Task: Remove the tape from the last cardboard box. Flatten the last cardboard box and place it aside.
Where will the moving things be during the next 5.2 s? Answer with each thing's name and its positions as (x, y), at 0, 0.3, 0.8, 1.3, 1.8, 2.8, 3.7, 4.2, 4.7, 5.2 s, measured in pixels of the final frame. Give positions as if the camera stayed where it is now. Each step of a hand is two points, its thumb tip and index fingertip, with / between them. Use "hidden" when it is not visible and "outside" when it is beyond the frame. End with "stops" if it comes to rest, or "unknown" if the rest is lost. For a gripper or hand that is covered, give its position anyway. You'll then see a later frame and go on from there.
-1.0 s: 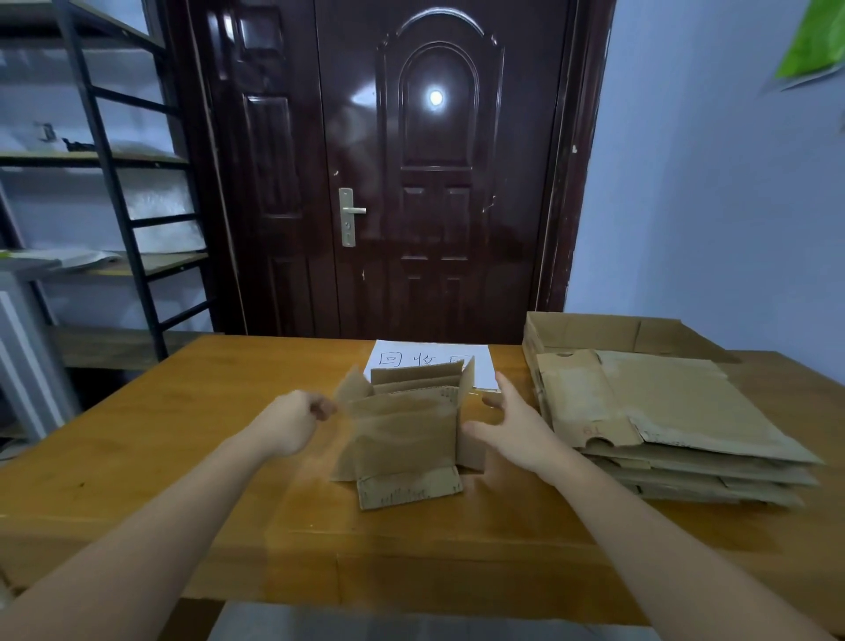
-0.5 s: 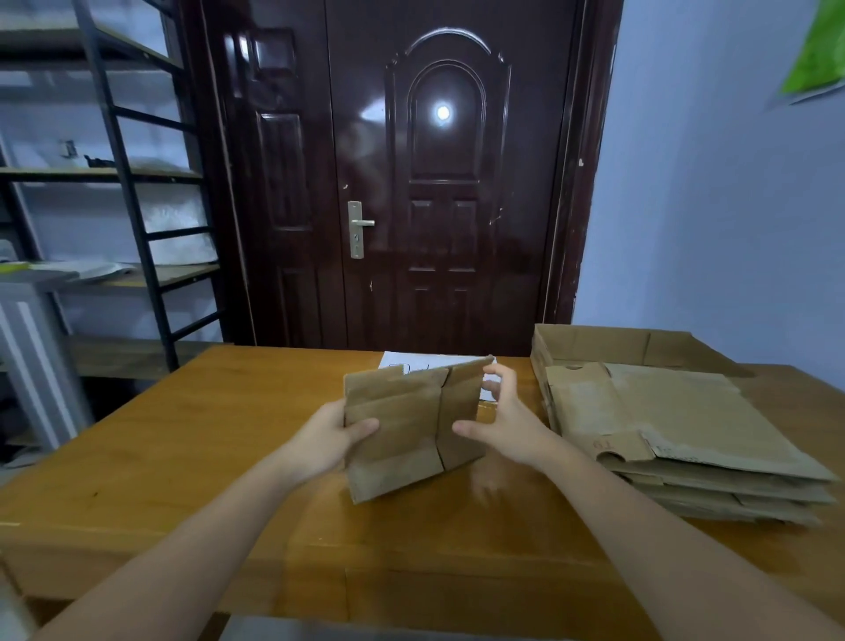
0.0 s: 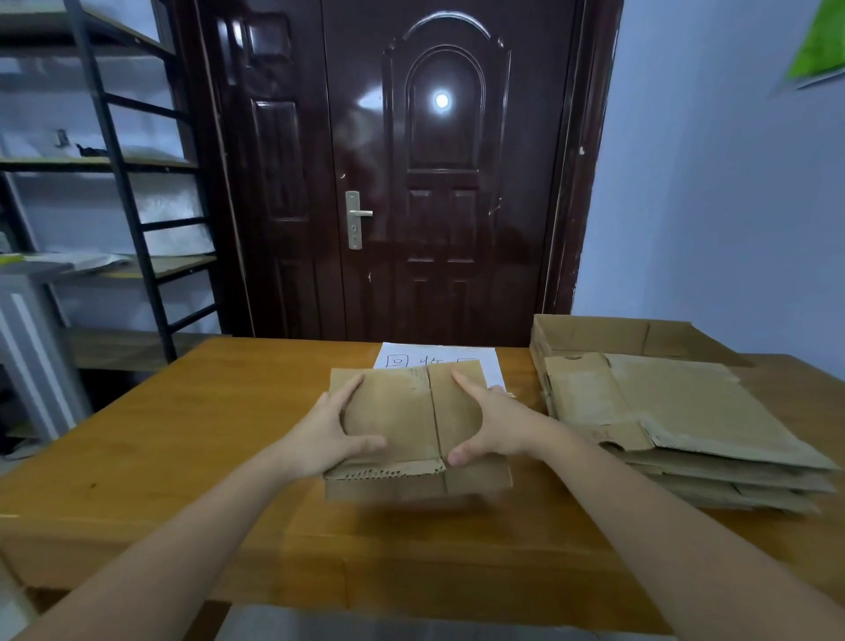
small brown cardboard box: (416, 430) (422, 467) (425, 485) (425, 485) (425, 485) (503, 375) (648, 419) (649, 420) (640, 415) (642, 402)
left hand: (389, 441)/(364, 373) (397, 500)/(374, 420) (402, 512)/(386, 443) (402, 513)/(387, 446) (402, 513)/(382, 432) (484, 400)/(446, 332) (641, 436)/(590, 381) (634, 432)/(615, 391) (640, 429)/(614, 393) (620, 409)/(602, 392)
right hand: (446, 466)/(455, 370) (457, 484)/(458, 409) (459, 510)/(461, 432) (458, 511)/(462, 431) (455, 512)/(465, 430) (542, 400)/(549, 326) (692, 448)/(694, 405) (693, 446)/(682, 404) (660, 430)/(663, 402) (669, 414)/(671, 390)

